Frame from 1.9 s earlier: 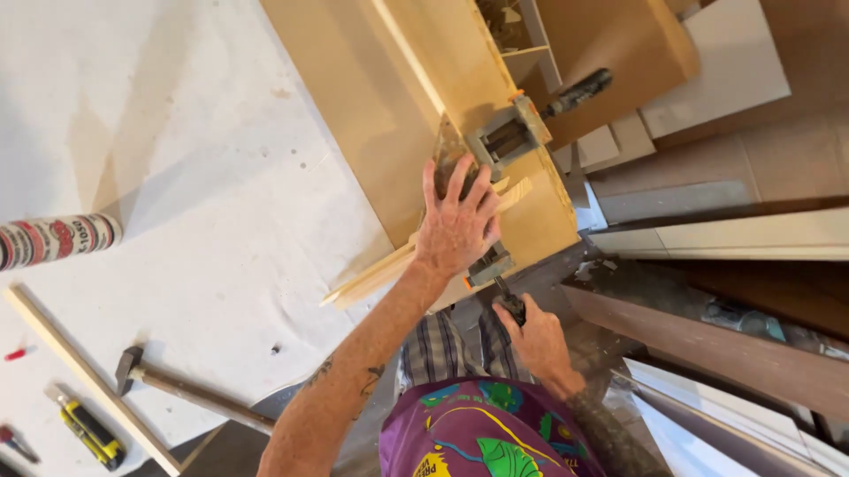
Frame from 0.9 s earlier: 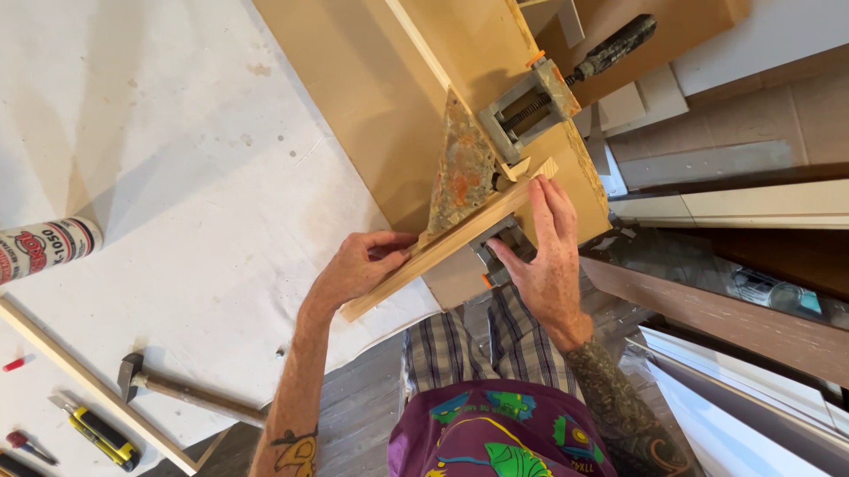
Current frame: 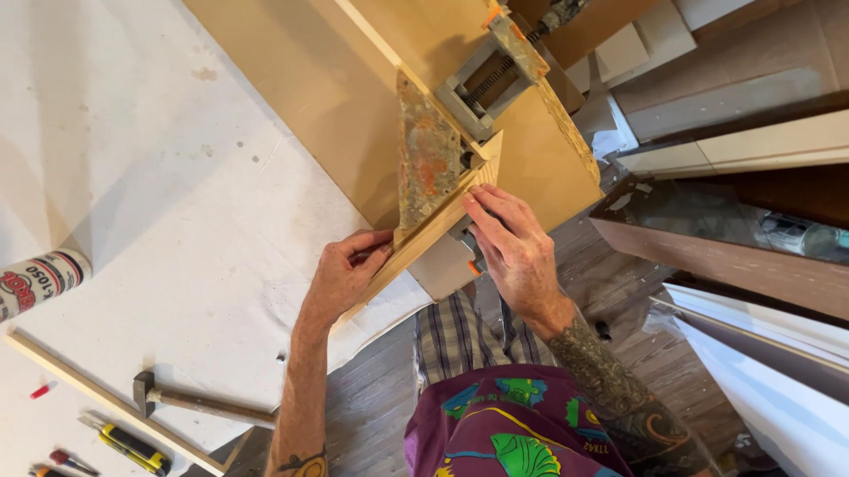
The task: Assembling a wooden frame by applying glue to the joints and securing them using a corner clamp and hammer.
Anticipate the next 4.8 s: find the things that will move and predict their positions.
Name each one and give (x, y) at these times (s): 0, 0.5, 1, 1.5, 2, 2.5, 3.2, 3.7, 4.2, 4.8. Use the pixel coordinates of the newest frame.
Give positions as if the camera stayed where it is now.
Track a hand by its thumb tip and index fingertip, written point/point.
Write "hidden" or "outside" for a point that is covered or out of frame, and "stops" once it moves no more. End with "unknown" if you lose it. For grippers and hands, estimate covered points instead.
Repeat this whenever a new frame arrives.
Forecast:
paint-stained triangular block: (426, 156) (426, 156) (426, 156) (426, 156) (428, 122) (427, 128) (412, 119) (412, 120) (409, 116) (407, 116)
mitred wooden spacer strip: (419, 242) (414, 246) (417, 244) (421, 240) (496, 164) (490, 177) (487, 176) stops
left hand: (390, 249)/(396, 233) (386, 254)/(388, 232) (387, 252)/(389, 233) (389, 252)/(391, 236) (471, 199)/(497, 158) (471, 198)/(492, 162) (469, 202)/(481, 163) (465, 203)/(472, 169) (464, 202)/(471, 169) (452, 204)/(461, 170)
right hand: (470, 222)/(463, 201) (474, 223)/(465, 199) (478, 223)/(466, 199) (480, 221)/(470, 197) (482, 214)/(479, 192) (503, 195)/(505, 172) (515, 153)/(511, 138) (506, 180)/(492, 156) (508, 196)/(517, 142) (562, 230)/(571, 219)

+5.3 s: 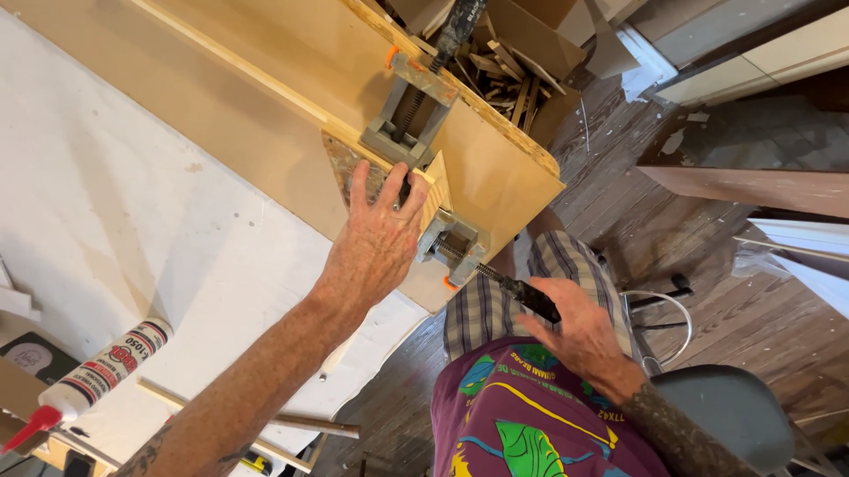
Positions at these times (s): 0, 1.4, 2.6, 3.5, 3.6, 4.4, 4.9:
paint-stained triangular block: (349, 170) (356, 165) (349, 171) (377, 206) stops
mitred wooden spacer strip: (431, 203) (436, 199) (434, 196) (386, 271) stops
black corner clamp screw handle: (535, 299) (513, 291) (520, 309) stops
small stack of metal V-nails: (322, 376) (322, 376) (322, 376) (322, 376) (322, 376) (453, 427) (445, 461)
left hand: (408, 237)/(410, 202) (416, 234)/(431, 195) (413, 233)/(409, 192) (343, 408)/(322, 401) (341, 390)/(319, 383) (465, 460)/(452, 437) (453, 475)/(450, 455)
right hand: (524, 306)/(528, 279) (495, 295)/(527, 316) (481, 294)/(478, 212) outside outside outside outside

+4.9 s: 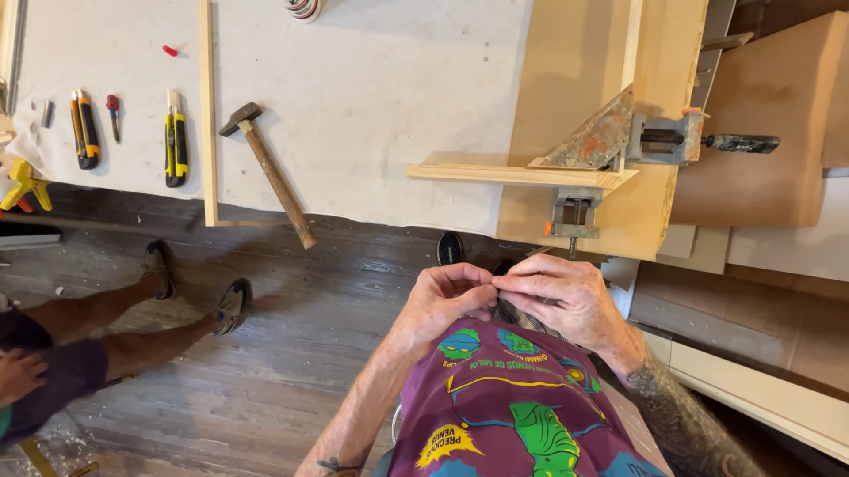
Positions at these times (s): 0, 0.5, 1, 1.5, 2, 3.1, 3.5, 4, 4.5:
small metal V-nail: hidden (504, 290) (533, 250) (526, 252) (498, 275) (473, 291) (442, 297) (343, 279) (281, 287)
small stack of metal V-nails: (494, 282) (499, 290) (399, 216) (394, 192) stops
left hand: (498, 291)/(496, 284) (502, 292)/(507, 290) (404, 219)/(406, 212) (404, 217)/(402, 198) (494, 280)/(491, 275) (457, 301)/(458, 297) (394, 292)/(396, 303) (347, 288)/(344, 283) (276, 293)/(283, 292)
right hand: (504, 290)/(495, 286) (503, 297)/(506, 289) (537, 252)/(537, 253) (529, 256)/(530, 251) (500, 277)/(503, 275) (488, 292)/(484, 297) (447, 299)/(446, 301) (348, 277)/(345, 277) (295, 232)/(312, 239)

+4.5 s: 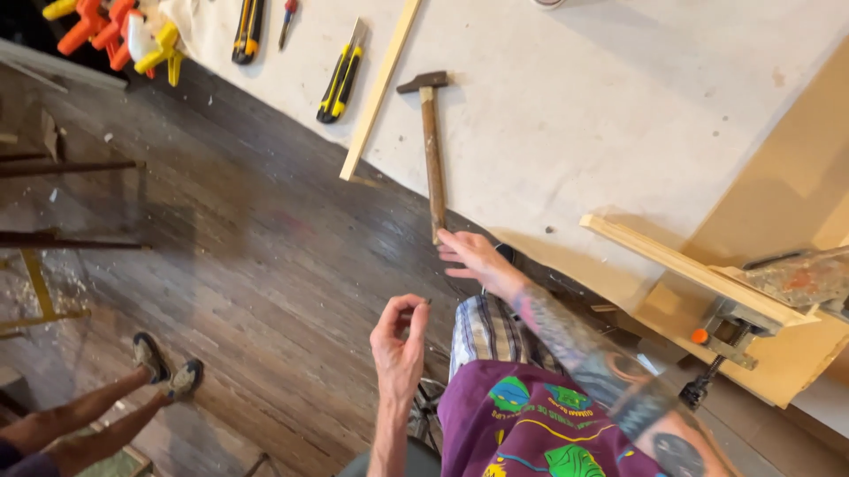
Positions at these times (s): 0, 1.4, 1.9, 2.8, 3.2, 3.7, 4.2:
wooden-handled hammer: (432, 148) outside (823, 260) outside (836, 398) (846, 382) (828, 372)
small metal V-nail: (427, 301) (847, 340) (822, 316) (802, 308) stops
left hand: (421, 306)/(426, 305) (832, 340)/(831, 340) (806, 319)/(807, 318) (786, 315)/(788, 320) (785, 311)/(787, 318) (795, 313)/(794, 316) (793, 312)/(789, 314)
right hand: (439, 234)/(443, 241) outside (830, 324)/outside outside outside outside outside

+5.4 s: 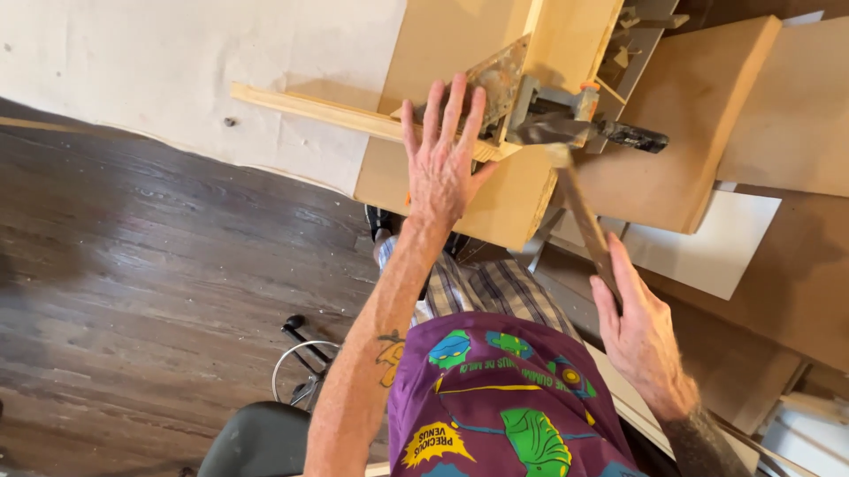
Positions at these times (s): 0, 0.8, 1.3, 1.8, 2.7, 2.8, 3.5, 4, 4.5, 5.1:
wooden-handled hammer: (581, 205) (544, 197) (603, 192) (550, 205) (364, 155) (257, 152) (152, 89) (155, 96) stops
black corner clamp screw handle: (635, 138) (635, 138) (635, 138) (635, 138) (635, 138) (635, 138) (628, 135) (625, 145) (633, 143) (654, 142)
left hand: (502, 162)/(475, 85) (501, 157)/(480, 82) (500, 159)/(479, 83) (499, 158)/(480, 82) (398, 219)/(398, 197) (282, 194)/(288, 194) (240, 169)/(248, 196) (440, 260)/(434, 261) (455, 261)/(442, 271) (428, 275)/(439, 277)
right hand: (594, 286)/(613, 237) (572, 273)/(583, 228) (591, 274)/(619, 241) (574, 270)/(590, 235) (408, 278)/(418, 211) (382, 293)/(371, 229) (604, 158)/(646, 155) (605, 162)/(621, 170) (617, 150)/(632, 135) (633, 156)/(649, 138)

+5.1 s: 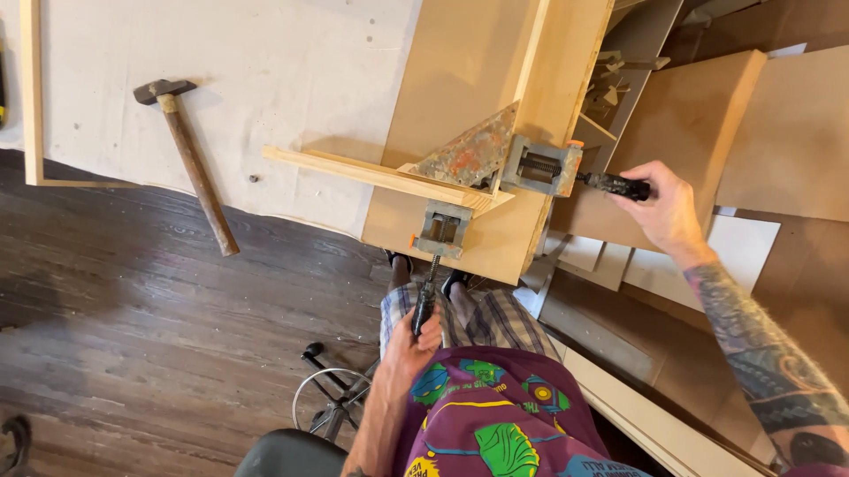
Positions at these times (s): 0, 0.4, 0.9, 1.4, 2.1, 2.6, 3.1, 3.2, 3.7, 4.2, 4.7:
paint-stained triangular block: (474, 154) (474, 154) (474, 154) (474, 154) (466, 123) (398, 97) stops
L-shaped wooden frame section: (527, 66) (527, 66) (527, 66) (527, 66) (527, 66) (527, 66) (523, 68) (530, 93) (590, 208) (618, 340) (596, 379)
left hand: (426, 309)/(436, 311) (434, 315)/(414, 307) (412, 302)/(422, 335) (474, 207)/(408, 158) (465, 167)/(435, 102) (434, 180)/(428, 147) (435, 160)/(458, 137) (436, 145)/(466, 102) (548, 289)/(577, 208) (563, 412)/(591, 351) (538, 442)/(565, 396)
right hand: (611, 196)/(624, 180) (643, 162)/(612, 209) (619, 203)/(629, 190) (613, 199)/(639, 174) (634, 191)/(643, 177) (527, 117)/(539, 118) (518, 50)/(537, 30) (561, 8)/(557, 10) (610, 280)/(643, 153) outside/(826, 288) outside

